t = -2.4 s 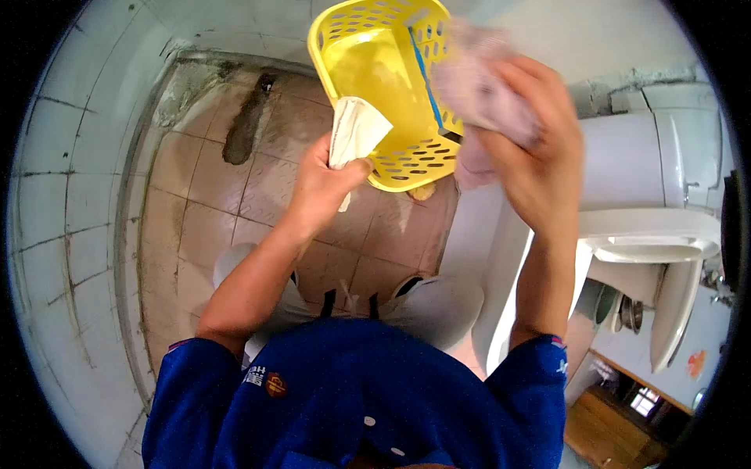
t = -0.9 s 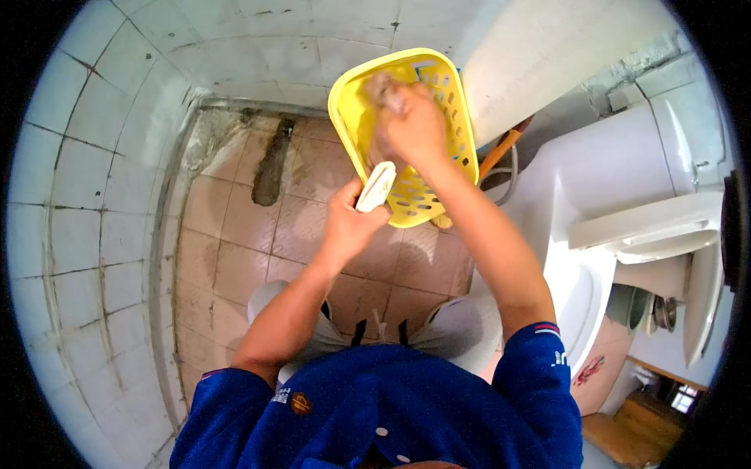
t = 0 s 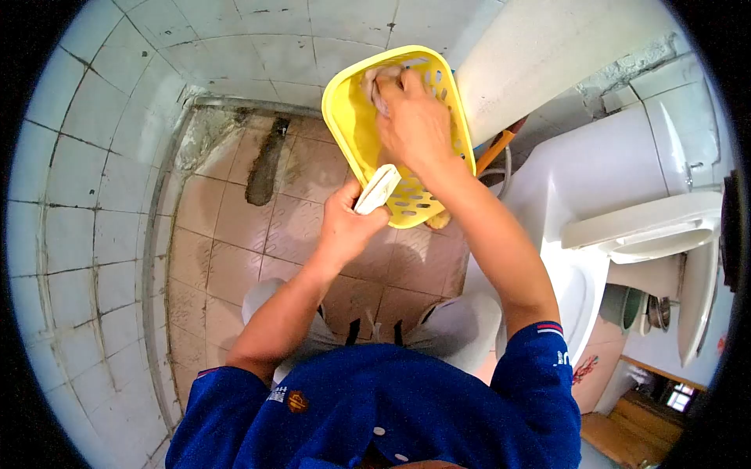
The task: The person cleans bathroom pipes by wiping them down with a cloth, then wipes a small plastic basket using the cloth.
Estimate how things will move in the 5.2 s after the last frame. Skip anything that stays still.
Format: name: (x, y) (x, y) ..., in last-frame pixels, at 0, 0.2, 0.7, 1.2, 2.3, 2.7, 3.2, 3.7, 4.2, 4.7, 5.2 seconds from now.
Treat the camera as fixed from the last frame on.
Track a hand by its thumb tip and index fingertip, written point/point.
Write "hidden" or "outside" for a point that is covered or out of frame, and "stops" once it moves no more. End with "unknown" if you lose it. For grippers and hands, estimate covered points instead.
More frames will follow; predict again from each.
pink cloth: (379, 89) (384, 88) (415, 199) (405, 198) (505, 209) (461, 170) (413, 207) (424, 207) (493, 242) (426, 210) (408, 210)
folded cream paper tissue: (377, 190) (379, 195) (375, 190) (356, 185) (340, 171) (361, 185) (359, 181) (360, 182) (349, 173) (354, 178) (359, 182)
left hand: (382, 209)/(381, 194) (382, 213)/(379, 198) (377, 214)/(379, 193) (370, 207)/(370, 189) (357, 192)/(357, 175) (367, 202)/(366, 186) (369, 201)/(370, 181) (370, 204)/(373, 184) (362, 196)/(363, 173) (366, 199)/(368, 177) (369, 201)/(371, 179)
right hand: (384, 112)/(380, 93) (392, 110)/(393, 90) (403, 193)/(410, 186) (388, 199)/(383, 193) (511, 193)/(502, 177) (398, 174)/(401, 169) (360, 177)/(359, 163) (378, 189)/(365, 180) (509, 235)/(505, 219) (405, 175)/(403, 157) (359, 170)/(358, 163)

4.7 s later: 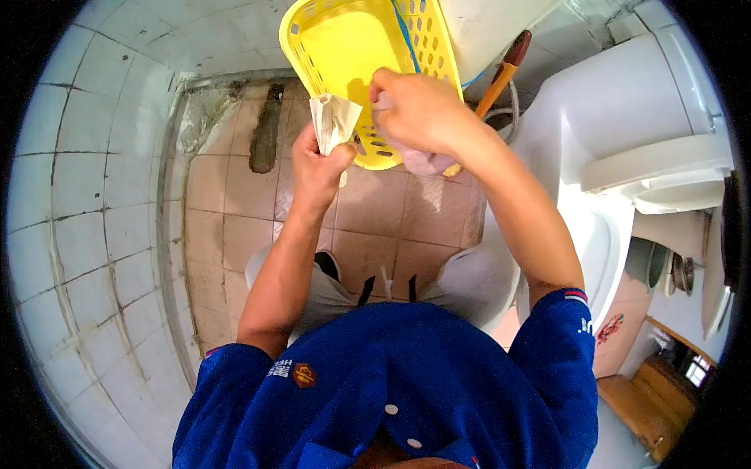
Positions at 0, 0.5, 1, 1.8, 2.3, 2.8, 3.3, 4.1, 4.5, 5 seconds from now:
pink cloth: (418, 150) (404, 154) (422, 154) (429, 127) (411, 150) (404, 159) (397, 147) (517, 158) (435, 85) (431, 117)
folded cream paper tissue: (334, 124) (342, 128) (331, 119) (332, 120) (340, 125) (342, 125) (334, 123) (334, 122) (346, 128) (351, 126)
right hand: (389, 113)/(385, 96) (345, 117)/(345, 112) (409, 146)/(392, 137) (444, 104)/(434, 73) (387, 123)/(392, 106) (347, 130)/(348, 117) (361, 116)/(349, 111) (556, 139)/(558, 120) (398, 106)/(396, 91) (384, 134)/(384, 116)

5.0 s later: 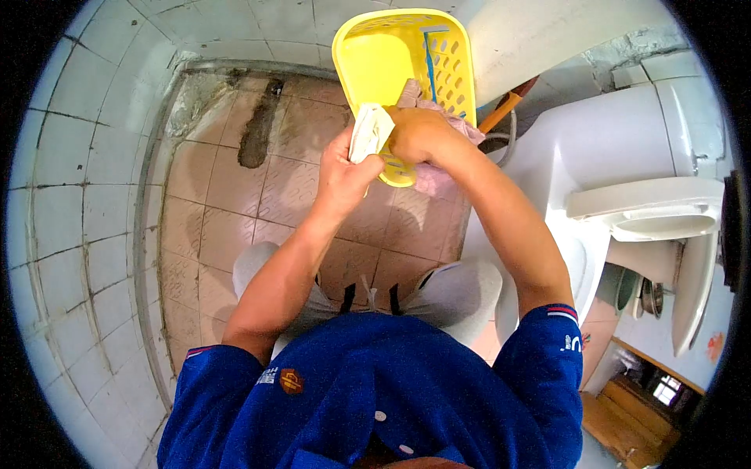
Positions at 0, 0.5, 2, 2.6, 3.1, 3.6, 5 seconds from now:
yellow plastic basket: (402, 89) (402, 88) (402, 85) (405, 96) (411, 106) (407, 107) (413, 111)
pink cloth: (440, 135) (417, 162) (417, 172) (491, 175) (509, 150) (517, 135) (472, 190)
folded cream paper tissue: (370, 132) (362, 131) (352, 128) (318, 129) (331, 147) (305, 120) (317, 88)
left hand: (378, 160)/(382, 132) (371, 156)/(374, 131) (367, 150)/(369, 132) (338, 121)/(356, 121) (360, 151)/(367, 133) (338, 132)/(333, 114) (323, 97)/(320, 84)
right hand: (393, 144)/(394, 127) (367, 123)/(359, 123) (391, 136)/(377, 126) (509, 121)/(496, 123) (528, 94)/(522, 95) (532, 83)/(524, 70) (497, 115)/(486, 117)

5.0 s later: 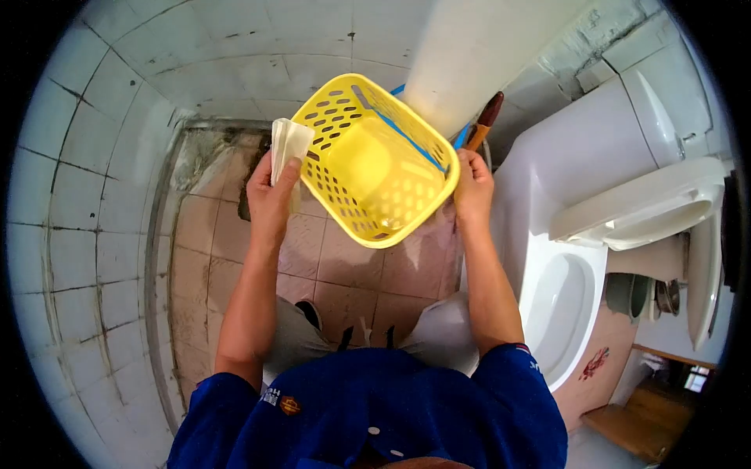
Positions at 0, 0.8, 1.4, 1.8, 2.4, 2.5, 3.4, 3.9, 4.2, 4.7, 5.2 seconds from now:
pink cloth: (442, 229) (482, 206) (503, 209) (495, 226) (504, 226) (509, 221) (521, 226) (487, 134) (611, 52) (535, 158) (484, 279)
folded cream paper tissue: (289, 150) (268, 155) (244, 180) (276, 184) (392, 195) stops
left hand: (290, 160)/(289, 147) (281, 163)/(276, 149) (247, 182)/(253, 179) (284, 187)/(280, 172) (358, 180)/(378, 156) (358, 184)/(372, 165) (494, 234)/(509, 198) (485, 95)/(432, 1) (495, 91)/outside (511, 204)/(544, 131) (462, 294)/(496, 273)
right hand: (457, 151)/(449, 154) (519, 160)/(510, 164) (563, 175)/(554, 166) (541, 208)/(521, 188) (549, 210)/(536, 194) (557, 209)/(545, 192) (510, 239)/(532, 207) (497, 99)/(497, 84) (627, 50)/(634, 43) (549, 145)/(547, 135) (505, 111)/(519, 110)

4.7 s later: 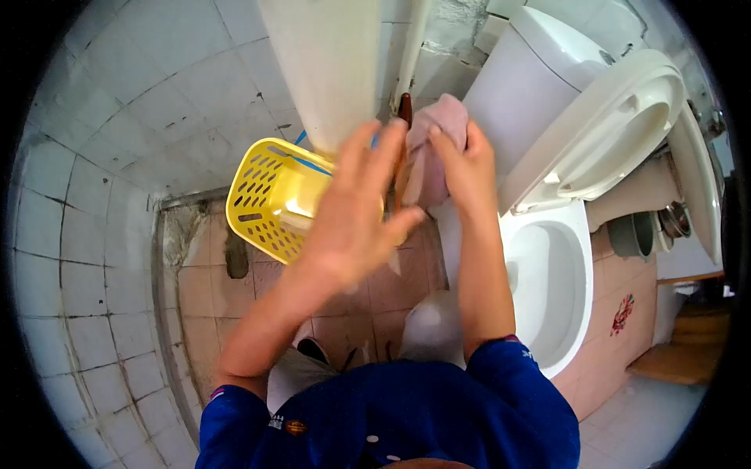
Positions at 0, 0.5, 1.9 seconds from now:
pink cloth: (432, 148) (422, 279) (424, 293)
left hand: (400, 204)/(393, 125) (408, 299)/(431, 270) (411, 297)/(407, 249)
right hand: (438, 130)/(440, 119) (411, 110)/(429, 102) (422, 183)/(412, 185)

